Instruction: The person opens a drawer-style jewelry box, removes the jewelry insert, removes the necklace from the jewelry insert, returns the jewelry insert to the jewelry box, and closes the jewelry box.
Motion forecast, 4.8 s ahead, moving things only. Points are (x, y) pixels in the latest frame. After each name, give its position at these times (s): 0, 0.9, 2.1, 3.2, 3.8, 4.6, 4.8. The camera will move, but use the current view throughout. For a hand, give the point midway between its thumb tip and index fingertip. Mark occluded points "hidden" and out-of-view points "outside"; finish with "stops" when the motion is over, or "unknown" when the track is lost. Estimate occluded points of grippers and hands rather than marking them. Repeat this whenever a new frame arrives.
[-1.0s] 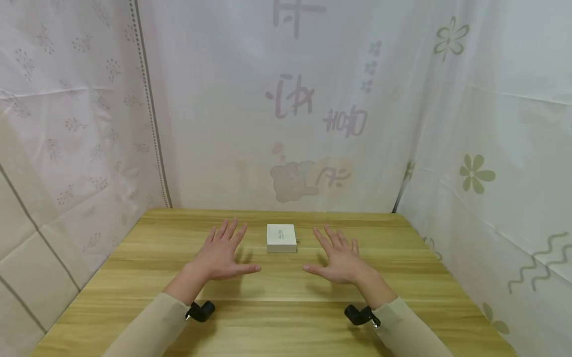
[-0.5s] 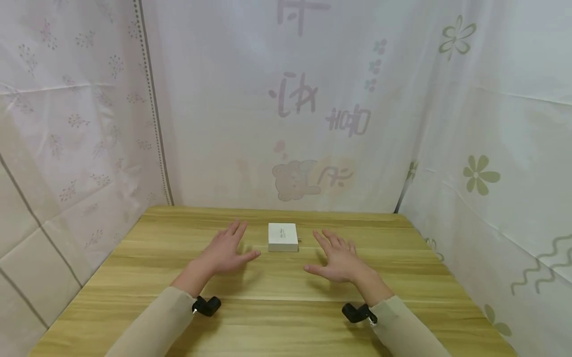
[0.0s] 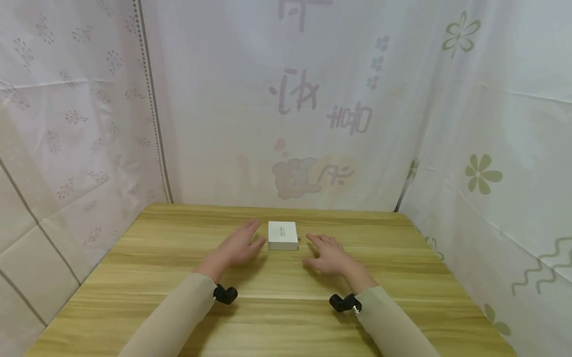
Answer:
left hand: (272, 228) (287, 234) stops
right hand: (315, 246) (309, 234) (308, 237) (310, 238) (312, 238) stops

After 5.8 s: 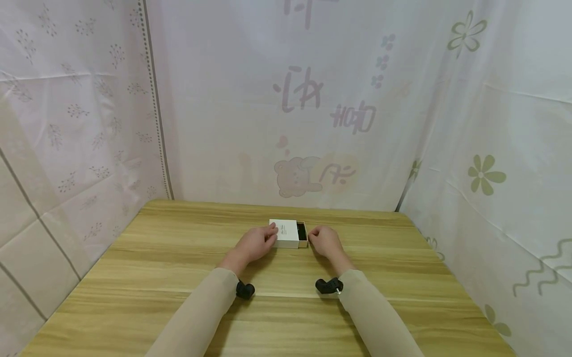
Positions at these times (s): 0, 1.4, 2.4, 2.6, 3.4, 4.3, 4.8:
right hand: (319, 236) (327, 237) (331, 237) (331, 237) (332, 237) (334, 237) (334, 231)

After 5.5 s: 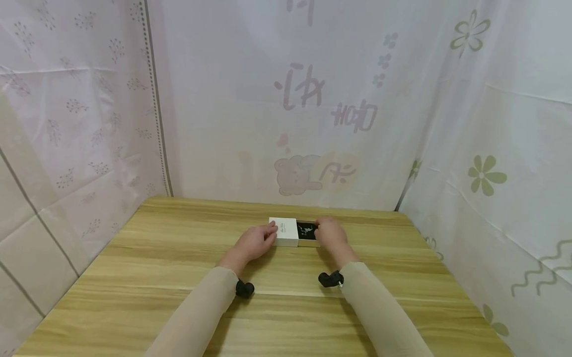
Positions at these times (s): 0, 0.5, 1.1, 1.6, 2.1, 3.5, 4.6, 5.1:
black jewelry insert: (307, 232) (306, 231) (306, 230) (307, 228) (307, 227) (309, 225) (310, 205) (304, 198)
silver necklace: (307, 231) (307, 231) (307, 230) (307, 227) (307, 226) (305, 222) (310, 202) (304, 196)
right hand: (326, 227) (325, 229) (324, 230) (324, 225) (325, 221) (328, 219) (331, 203) (326, 197)

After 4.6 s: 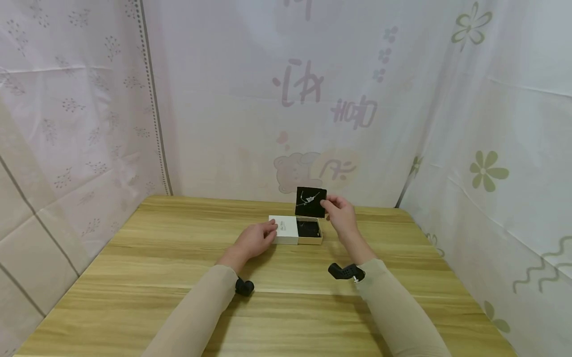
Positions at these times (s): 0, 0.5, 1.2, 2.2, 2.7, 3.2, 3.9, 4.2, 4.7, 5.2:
black jewelry insert: (310, 202) (304, 196) (290, 193) (286, 193) (286, 194) (288, 195) stops
silver necklace: (309, 199) (304, 194) (291, 193) (287, 193) (287, 194) stops
right hand: (331, 200) (326, 194) (313, 191) (309, 190) (309, 192) stops

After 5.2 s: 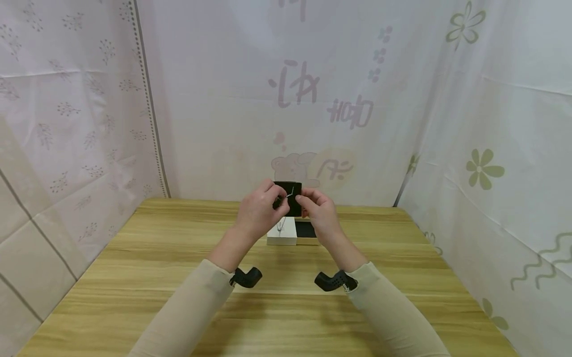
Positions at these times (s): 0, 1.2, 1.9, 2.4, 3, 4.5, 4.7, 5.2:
black jewelry insert: (290, 198) (286, 203) (288, 206) (288, 208) stops
silver necklace: (289, 195) (289, 178) (282, 171) (273, 172) (263, 166) (240, 177) (249, 179) (220, 185)
left hand: (294, 200) (292, 176) (285, 162) (272, 152) (259, 143) (248, 146) (245, 149) (232, 159)
right hand: (306, 196) (308, 200) (310, 202) (310, 206) stops

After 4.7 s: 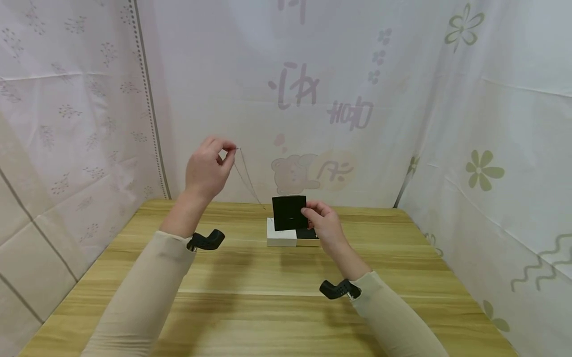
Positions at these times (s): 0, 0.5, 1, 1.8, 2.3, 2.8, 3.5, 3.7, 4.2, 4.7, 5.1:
silver necklace: (248, 180) (219, 186) (224, 204) (218, 229) (215, 233) (215, 235) (213, 236) (213, 236) (219, 238) stops
left hand: (245, 150) (232, 160) (225, 174) (220, 196) (220, 212) (220, 219) (217, 228) (216, 230) (215, 228) (223, 225) (240, 224)

